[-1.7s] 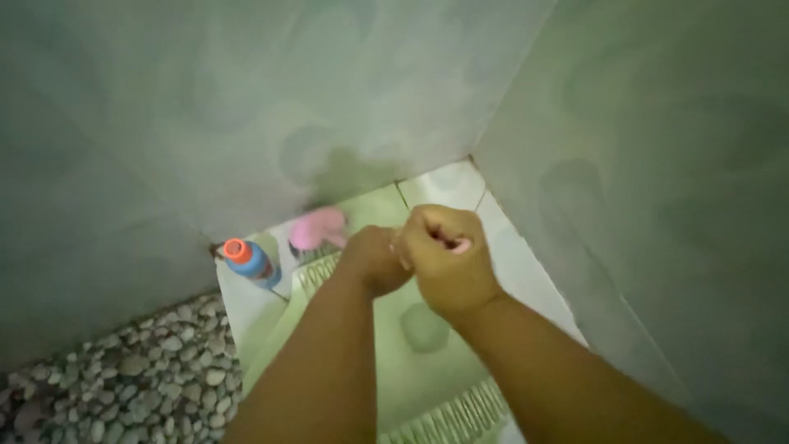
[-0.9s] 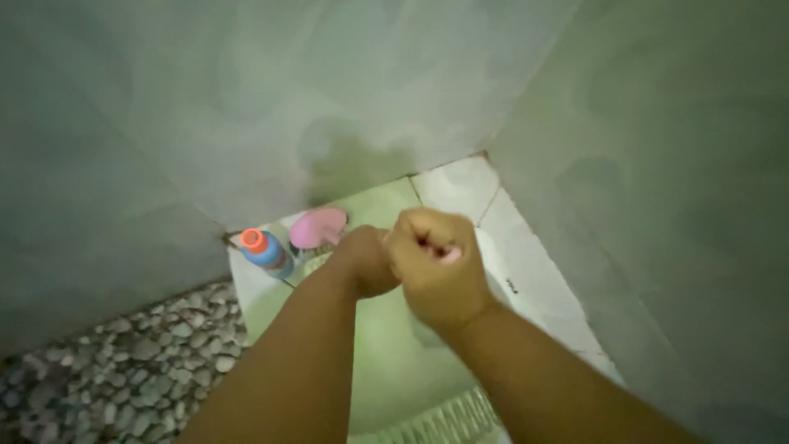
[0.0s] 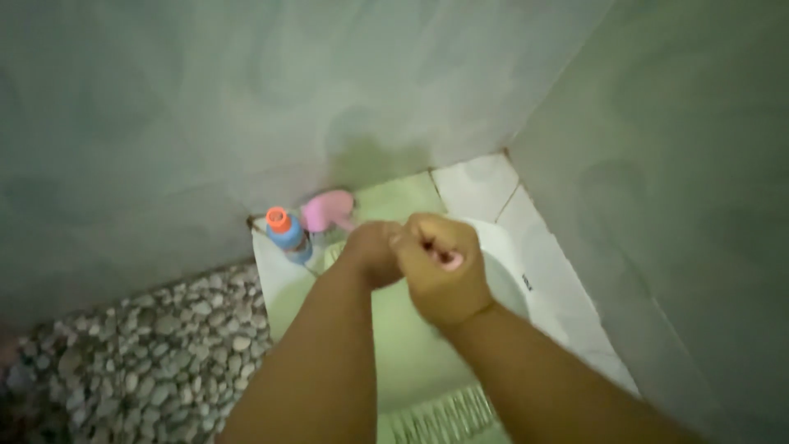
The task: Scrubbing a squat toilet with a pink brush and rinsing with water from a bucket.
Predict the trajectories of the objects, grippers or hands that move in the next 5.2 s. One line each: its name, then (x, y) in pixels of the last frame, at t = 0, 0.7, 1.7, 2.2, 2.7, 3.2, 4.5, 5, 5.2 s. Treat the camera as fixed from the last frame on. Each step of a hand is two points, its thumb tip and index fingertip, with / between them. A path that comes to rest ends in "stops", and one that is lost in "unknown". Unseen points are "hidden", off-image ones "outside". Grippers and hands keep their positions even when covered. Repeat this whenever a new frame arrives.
pink long-handled toilet brush: (330, 211) (327, 219) (316, 196) (318, 165) (229, 190) (249, 204) (253, 261) (246, 273) (248, 275)
blue cleaner bottle with orange cap: (290, 236) (290, 236) (290, 236) (290, 236) (274, 226) (256, 215) (226, 203) (214, 208) (209, 213)
left hand: (420, 257)/(405, 256) (425, 233)/(414, 238) (421, 193)/(409, 207) (332, 195)/(327, 172) (293, 247)/(275, 210) (263, 220)/(255, 211) (245, 208)/(236, 194) (235, 210)/(231, 199) (241, 216)/(231, 195)
right hand: (400, 233)/(424, 262) (421, 208)/(433, 235) (396, 146)/(411, 177) (302, 76)/(311, 108) (263, 63)/(270, 100) (320, 158)/(326, 193) (332, 253)/(348, 277) (341, 264)/(354, 289) (319, 270)/(328, 297)

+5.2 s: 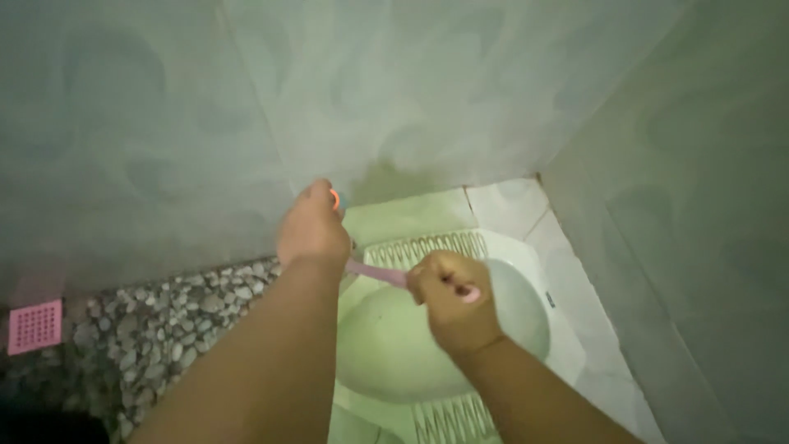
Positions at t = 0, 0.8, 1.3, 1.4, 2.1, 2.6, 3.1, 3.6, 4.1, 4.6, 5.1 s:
pink long-handled toilet brush: (357, 268) (353, 258) (368, 221) (373, 218) (378, 222) (377, 222) (323, 253) (329, 255) (320, 259) (335, 263) (334, 263)
blue cleaner bottle with orange cap: (338, 206) (334, 210) (357, 203) (363, 209) (370, 224) (370, 211) stops
left hand: (335, 213)/(328, 192) (322, 212)/(322, 196) (346, 203)/(347, 183) (348, 204)/(350, 185) (364, 225)/(366, 218) (363, 230)/(360, 201) (416, 254)/(406, 254) (417, 274)/(409, 276) (407, 282)/(394, 270) (428, 292)/(418, 287) (428, 288)/(420, 290)
right hand: (421, 271)/(430, 297) (446, 282)/(457, 303) (423, 185)/(438, 211) (414, 179)/(432, 204) (403, 186)/(426, 208) (412, 198)/(429, 224) (410, 216)/(425, 243) (399, 268)/(428, 286) (392, 272)/(407, 298) (403, 269)/(419, 293) (419, 262)/(428, 286)

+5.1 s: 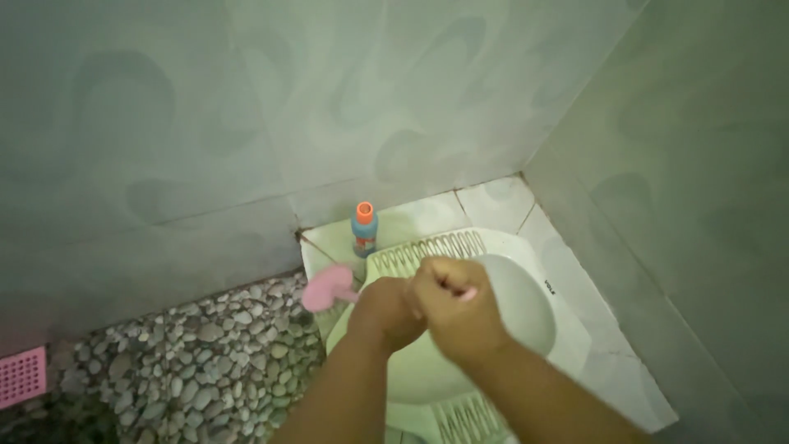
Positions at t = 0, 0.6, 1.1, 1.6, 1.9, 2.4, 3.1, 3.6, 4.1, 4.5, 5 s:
pink long-handled toilet brush: (330, 287) (322, 304) (323, 334) (401, 425) (421, 398) (475, 349) (425, 395) (425, 381) (434, 378) (534, 356) (456, 384)
left hand: (428, 304)/(421, 306) (421, 313)/(414, 315) (434, 305)/(421, 307) (521, 362)/(519, 364) (508, 388)/(503, 389) (536, 413)/(521, 407) (517, 377)/(512, 368) (502, 355)/(495, 349) (514, 348)/(508, 345) (555, 378)/(540, 381) (531, 391)/(519, 393)
right hand: (418, 278)/(429, 301) (418, 299)/(425, 326) (429, 314)/(444, 354) (603, 366)/(641, 431) (568, 408)/outside outside (572, 376)/(566, 397) (542, 358)/(547, 385) (571, 352)/(565, 382) (555, 430)/outside (594, 396)/(589, 436)

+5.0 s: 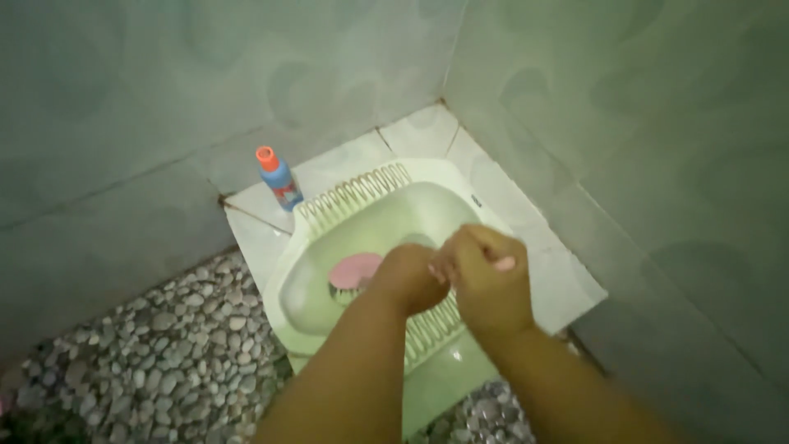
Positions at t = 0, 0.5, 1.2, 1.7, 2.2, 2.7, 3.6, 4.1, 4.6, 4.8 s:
pink long-handled toilet brush: (357, 271) (357, 299) (366, 271) (376, 247) (391, 267) (409, 272) (403, 246) (404, 253) (434, 225) (389, 206)
left hand: (442, 269)/(436, 276) (446, 282)/(443, 281) (472, 262)/(467, 261) (476, 259)/(474, 257) (465, 253)/(464, 251) (475, 258)/(466, 245) (474, 252)/(470, 252) (474, 210)/(466, 196) (450, 207)/(455, 192) (450, 202)/(454, 187)
right hand: (459, 237)/(457, 271) (451, 228)/(450, 257) (413, 265)/(429, 286) (412, 228)/(434, 254) (423, 214)/(448, 239) (445, 211)/(475, 237) (434, 240)/(457, 262) (409, 238)/(440, 258) (389, 276)/(419, 281) (373, 231)/(409, 233)

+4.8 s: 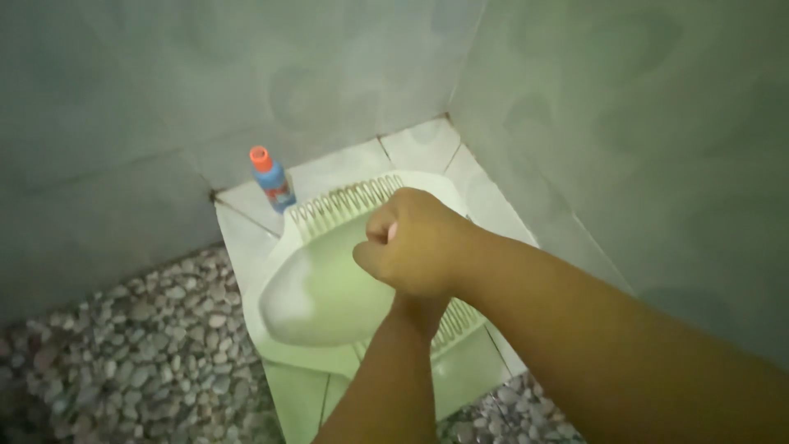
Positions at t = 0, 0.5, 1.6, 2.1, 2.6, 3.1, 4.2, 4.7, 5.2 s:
pink long-handled toilet brush: (392, 232) (449, 203) (381, 285) (366, 251) (393, 252) (423, 243) (417, 251) (415, 260) (415, 245)
left hand: (453, 228)/(457, 212) (470, 226)/(466, 210) (475, 293)/(461, 307) (455, 311)/(444, 313) (474, 290)/(460, 292) (492, 291)/(479, 295) (475, 266)/(471, 263) (440, 275)/(438, 270) (455, 235)/(453, 231)
right hand: (375, 261)/(411, 265) (413, 229)/(438, 246) (489, 275)/(489, 297) (490, 288)/(477, 310) (505, 245)/(498, 272) (478, 251)/(468, 267) (462, 189)/(463, 207) (442, 231)/(466, 237) (487, 221)/(485, 241)

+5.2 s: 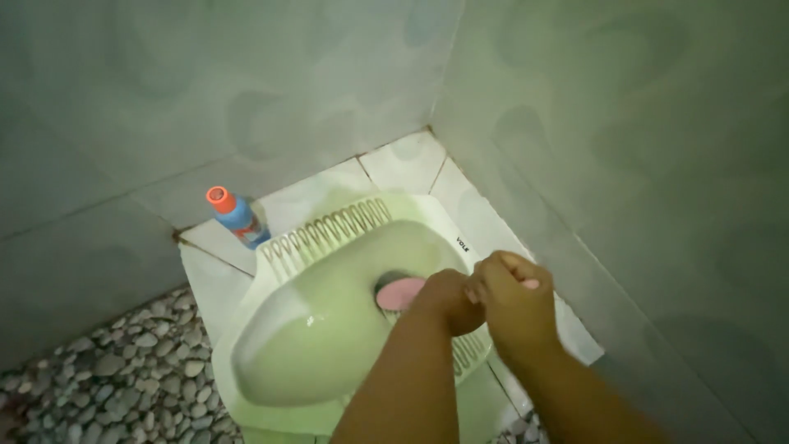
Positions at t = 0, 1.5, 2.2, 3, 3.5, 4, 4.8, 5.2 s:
pink long-handled toilet brush: (402, 294) (414, 305) (416, 312) (417, 308) (411, 302) (407, 307) (408, 303) (397, 305)
left hand: (450, 275)/(448, 269) (498, 319)/(484, 326) (518, 314)/(503, 322) (503, 301)/(492, 305) (514, 314)/(500, 319) (516, 324)/(498, 330) (501, 318)/(486, 328) (521, 310)/(502, 316)
right hand: (488, 269)/(488, 296) (525, 281)/(516, 299) (552, 270)/(550, 289) (531, 252)/(526, 268) (558, 271)/(559, 292) (550, 292)/(551, 311) (515, 292)/(505, 317) (558, 264)/(564, 291)

